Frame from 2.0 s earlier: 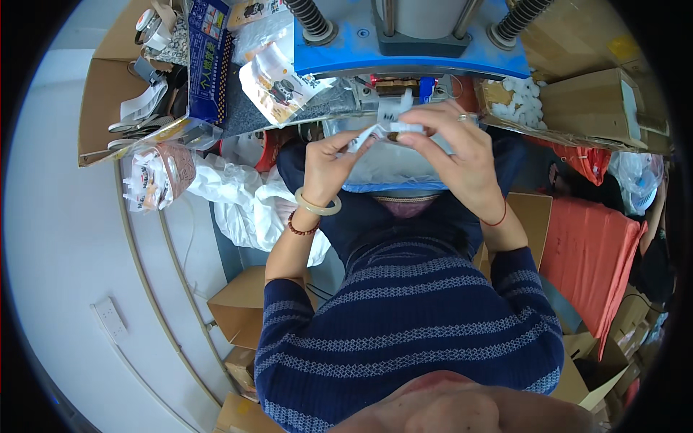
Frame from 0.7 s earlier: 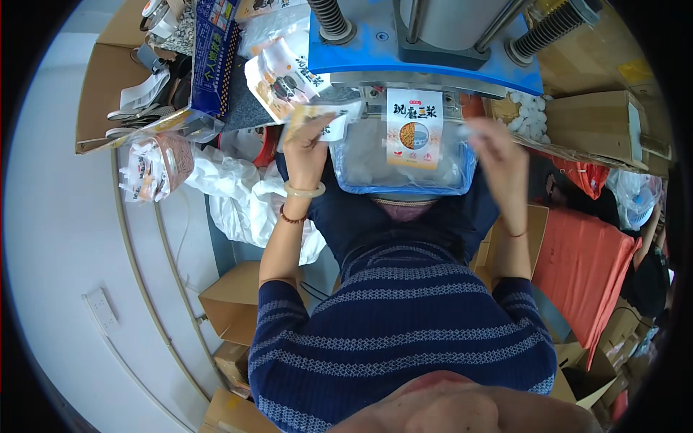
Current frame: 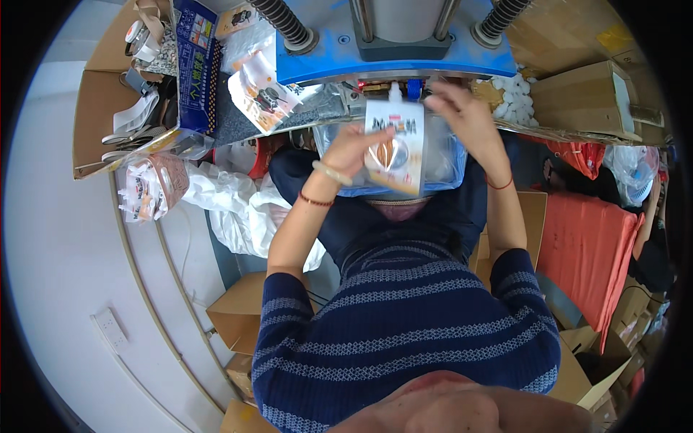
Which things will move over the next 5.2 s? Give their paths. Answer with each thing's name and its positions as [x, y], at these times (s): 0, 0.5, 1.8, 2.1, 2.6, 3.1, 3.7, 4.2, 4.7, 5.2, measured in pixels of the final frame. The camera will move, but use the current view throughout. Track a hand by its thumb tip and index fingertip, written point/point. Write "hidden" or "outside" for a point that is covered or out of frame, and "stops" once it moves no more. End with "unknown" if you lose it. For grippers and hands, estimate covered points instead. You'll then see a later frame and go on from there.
printed white pouch: [393, 147] [397, 127] hidden hidden hidden hidden hidden hidden hidden hidden
printed white pouch: hidden hidden [393, 146] [394, 127] [396, 125] hidden hidden hidden hidden hidden
printed white pouch: hidden hidden hidden hidden [292, 124] [335, 159] [387, 137] [345, 159] [345, 159] hidden
left hand: [389, 132]/[394, 129] [326, 102]/[306, 93] [383, 128]/[390, 128] [376, 110]/[382, 111] [308, 134]/[311, 114] [356, 155]/[360, 140] [382, 114]/[389, 115] [287, 92]/[272, 72] [286, 97]/[257, 76] [311, 131]/[302, 113]
right hand: [433, 102]/[435, 87] [490, 86]/[492, 79] [437, 100]/[440, 88] [480, 81]/[484, 74] [496, 87]/[496, 74] [407, 134]/[406, 119] [483, 82]/[485, 70] [487, 82]/[487, 60] [494, 82]/[496, 68] [492, 83]/[497, 73]

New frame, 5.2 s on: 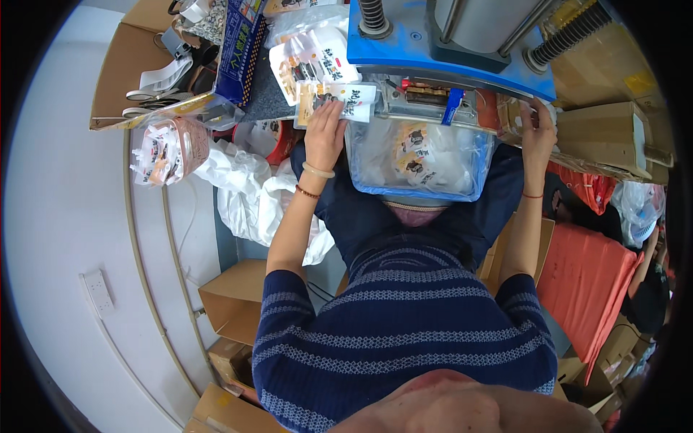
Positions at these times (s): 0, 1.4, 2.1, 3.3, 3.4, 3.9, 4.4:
printed white pouch: [335, 104] [425, 139] [429, 117] hidden hidden hidden hidden
printed white pouch: hidden hidden [332, 111] [430, 134] [430, 134] [430, 134] hidden
printed white pouch: hidden hidden hidden hidden hidden [372, 122] [420, 172]
left hand: [345, 124]/[341, 104] [418, 126]/[424, 129] [334, 129]/[342, 111] [377, 102]/[362, 88] [360, 90]/[337, 70] [363, 132]/[363, 119] [416, 167]/[418, 168]
right hand: [524, 108]/[529, 99] [498, 115]/[506, 107] [518, 123]/[523, 116] [512, 108]/[516, 101] [513, 108]/[516, 100] [444, 153]/[447, 136] [440, 155]/[442, 135]

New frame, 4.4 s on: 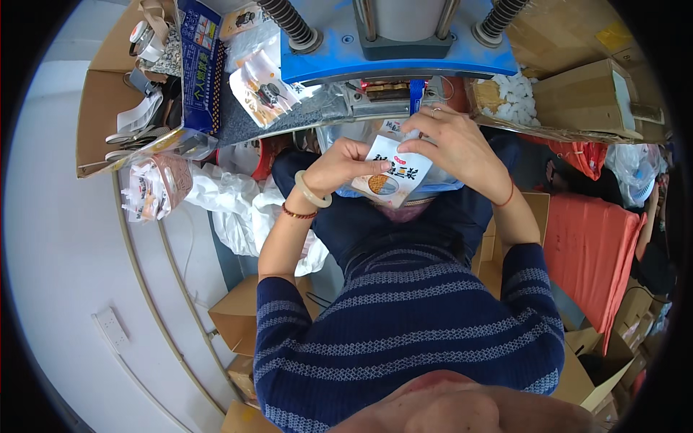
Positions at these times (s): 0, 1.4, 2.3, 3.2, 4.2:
printed white pouch: hidden [374, 146] [401, 130] hidden hidden
printed white pouch: hidden hidden [304, 111] [395, 157] [398, 120]
left hand: [387, 165]/[391, 165] [367, 161]/[369, 152] [337, 132]/[316, 101] [391, 142]/[398, 139] [322, 139]/[323, 126]
right hand: [408, 150]/[408, 129] [400, 142]/[394, 123] [513, 89]/[515, 83] [433, 104]/[430, 93] [445, 138]/[446, 123]

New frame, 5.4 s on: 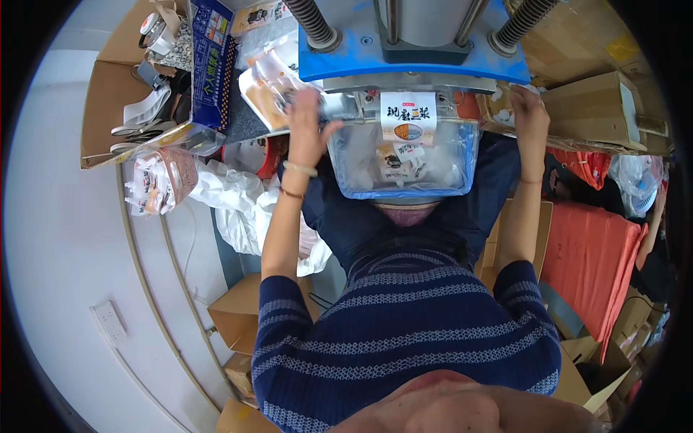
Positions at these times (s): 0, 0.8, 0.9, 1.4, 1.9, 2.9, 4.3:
printed white pouch: [323, 106] [397, 174] [404, 156] [408, 113] [408, 113] hidden hidden
printed white pouch: hidden hidden hidden hidden [351, 132] [410, 114] hidden
white plastic spout: hidden [417, 133] [414, 105] hidden hidden hidden hidden
left hand: [336, 120]/[315, 91] [398, 167]/[402, 166] [399, 142]/[406, 140] [333, 97]/[305, 79] [346, 141]/[345, 129] [335, 93]/[316, 79] [384, 145]/[383, 138]
right hand: [511, 94]/[516, 85] [418, 136]/[417, 120] [437, 110]/[443, 99] [515, 95]/[514, 84] [408, 153]/[406, 135] [495, 91]/[498, 80] [426, 129]/[423, 116]

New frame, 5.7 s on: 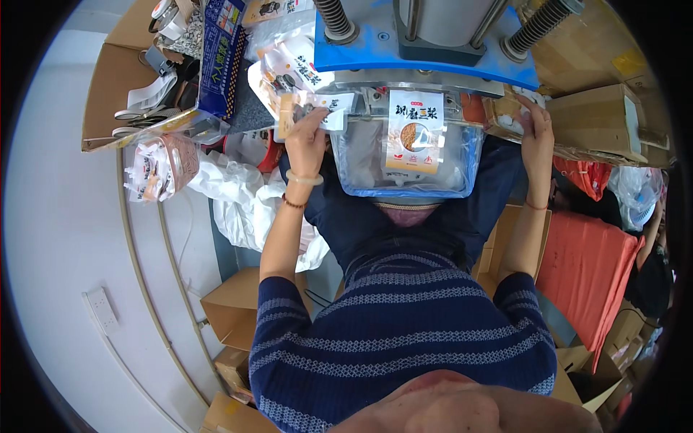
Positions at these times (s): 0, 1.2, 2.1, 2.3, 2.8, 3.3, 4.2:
printed white pouch: [315, 114] [413, 130] hidden hidden hidden hidden hidden
printed white pouch: hidden hidden [380, 127] [390, 132] [411, 131] [414, 115] hidden
printed white pouch: hidden hidden hidden hidden hidden [296, 79] [406, 164]
white plastic spout: hidden hidden [416, 112] [410, 120] [409, 87] hidden hidden
left hand: [320, 129]/[325, 112] [387, 113]/[390, 115] [377, 139]/[378, 126] [382, 141]/[384, 129] [399, 110]/[406, 110] [329, 108]/[305, 81] [401, 162]/[407, 161]
right hand: [525, 116]/[521, 97] [503, 97]/[507, 94] [422, 121]/[424, 106] [415, 125]/[415, 111] [488, 99]/[492, 93] [516, 95]/[520, 90] [432, 126]/[432, 113]

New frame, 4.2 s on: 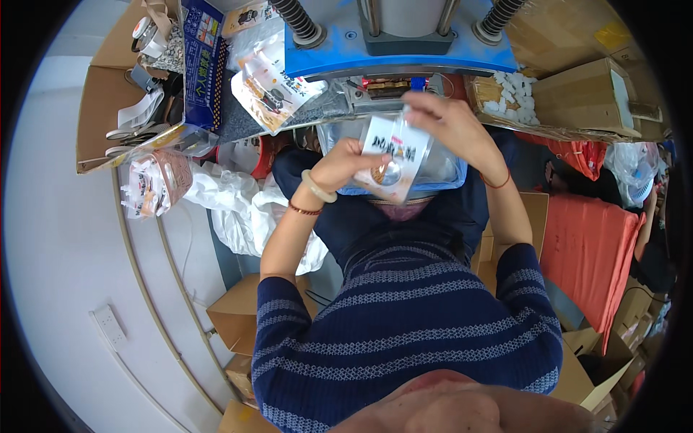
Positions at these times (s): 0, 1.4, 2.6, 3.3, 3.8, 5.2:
printed white pouch: hidden [362, 132] [399, 126] hidden hidden hidden
printed white pouch: hidden hidden [306, 116] [353, 135] [394, 159] hidden
white plastic spout: hidden hidden hidden [413, 136] [405, 110] hidden
left hand: [386, 158]/[392, 157] [363, 145]/[362, 140] [335, 132]/[311, 106] [343, 150]/[343, 131] [390, 150]/[395, 149] [366, 154]/[368, 149]
right hand: [413, 119]/[412, 106] [424, 146]/[418, 133] [487, 84]/[488, 79] [419, 143]/[417, 128] [427, 108]/[427, 97] [401, 124]/[398, 110]

